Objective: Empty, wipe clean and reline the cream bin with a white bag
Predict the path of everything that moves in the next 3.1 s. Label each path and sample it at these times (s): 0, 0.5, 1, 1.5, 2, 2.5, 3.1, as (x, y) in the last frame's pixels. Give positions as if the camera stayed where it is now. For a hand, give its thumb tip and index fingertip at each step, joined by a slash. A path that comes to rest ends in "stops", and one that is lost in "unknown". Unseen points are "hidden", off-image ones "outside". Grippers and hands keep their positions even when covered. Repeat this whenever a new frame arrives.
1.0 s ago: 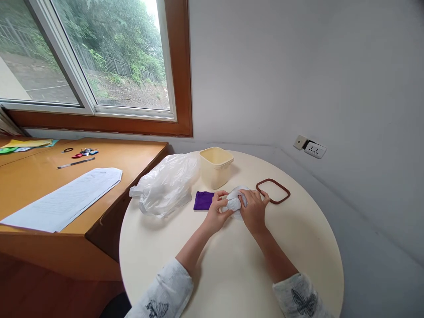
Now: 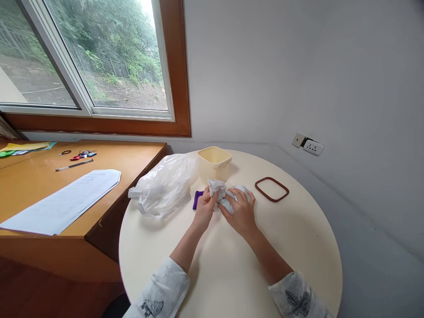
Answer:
crumpled small white plastic bag: (225, 196) (217, 197) (216, 197) (229, 189) (242, 184) stops
right hand: (222, 203)/(224, 197) (218, 210)/(225, 190) (221, 213)/(224, 190) (229, 203)/(238, 187) (234, 198)/(248, 184) stops

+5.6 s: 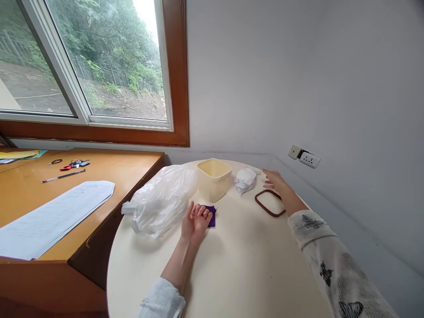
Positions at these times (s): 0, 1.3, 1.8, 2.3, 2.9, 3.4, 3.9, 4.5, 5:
purple cloth: (210, 216) (204, 216) (205, 216) (206, 217) (215, 218) (232, 214) (246, 214) stops
left hand: (195, 201)/(195, 213) (184, 203)/(183, 220) (185, 204)/(184, 220) (184, 203)/(183, 220) (185, 203)/(184, 220) (187, 203)/(185, 219) (191, 203)/(188, 219) (212, 200)/(203, 193) (223, 187)/(215, 178)

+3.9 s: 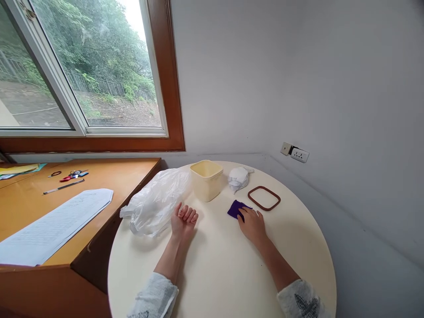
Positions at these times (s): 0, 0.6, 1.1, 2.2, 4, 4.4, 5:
cream plastic bin: (207, 179) (207, 179) (207, 180) (215, 195) (224, 201) stops
purple cloth: (238, 210) (240, 210) (240, 210) (240, 209) hidden (210, 193) (221, 187)
left hand: (184, 202)/(181, 217) (202, 198)/(194, 193) (213, 186)/(206, 178) (211, 215)/(207, 216) (214, 222)/(212, 223) stops

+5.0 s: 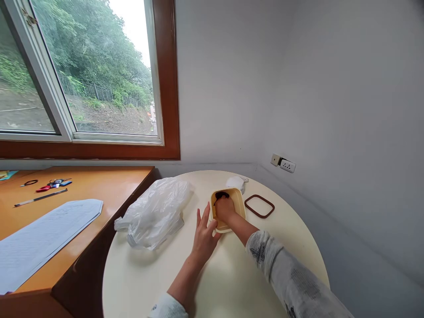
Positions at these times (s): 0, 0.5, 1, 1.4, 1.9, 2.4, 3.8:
purple cloth: (222, 195) (216, 214) (210, 214) (210, 221) (214, 227) (211, 229) (216, 219)
left hand: (216, 227)/(217, 231) (216, 227)/(217, 230) (212, 226)/(214, 220) (207, 228)/(209, 210) (212, 226)/(213, 210) (206, 230)/(214, 210) (221, 231)/(204, 206)
right hand: (217, 213)/(219, 207) (214, 219)/(216, 213) (209, 222)/(210, 222) (216, 224)/(208, 224) (214, 222)/(218, 235) (212, 232)/(208, 228) (214, 227)/(217, 227)

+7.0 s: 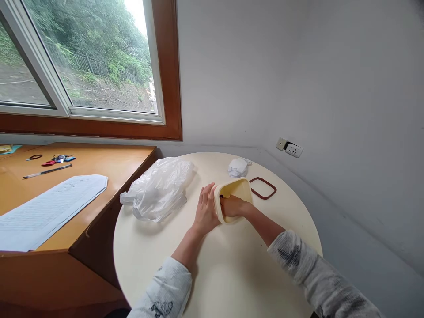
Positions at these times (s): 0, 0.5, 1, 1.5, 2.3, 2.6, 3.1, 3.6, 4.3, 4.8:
cream plastic bin: (232, 201) (231, 199) (230, 199) (228, 198) (221, 183) (219, 186) (219, 187) (218, 189) (225, 193) (225, 194)
purple cloth: hidden (226, 209) (227, 217) (230, 210) (208, 193) (205, 195) (206, 198) (209, 205) (216, 206) (214, 199)
left hand: (229, 214)/(217, 187) (226, 210)/(216, 186) (223, 208)/(213, 184) (229, 215)/(212, 183) (215, 200)/(199, 182) (212, 199)/(197, 183) (211, 199)/(196, 183) (216, 200)/(197, 182) (224, 208)/(204, 182) (227, 212)/(205, 183)

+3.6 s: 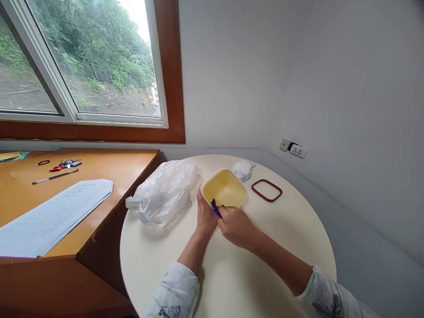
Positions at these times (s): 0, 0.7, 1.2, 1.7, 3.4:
cream plastic bin: (224, 192) (231, 196) (232, 197) (237, 202) hidden
purple cloth: (216, 208) (222, 209) (219, 202) (230, 199) (231, 213)
left hand: (222, 203)/(203, 185) (230, 211)/(210, 185) (234, 215)/(211, 186) (236, 219)/(218, 188) unknown
right hand: (221, 216)/(217, 217) (228, 214)/(227, 217) (220, 209)/(221, 210) (226, 211)/(226, 209) (242, 217)/(232, 213)

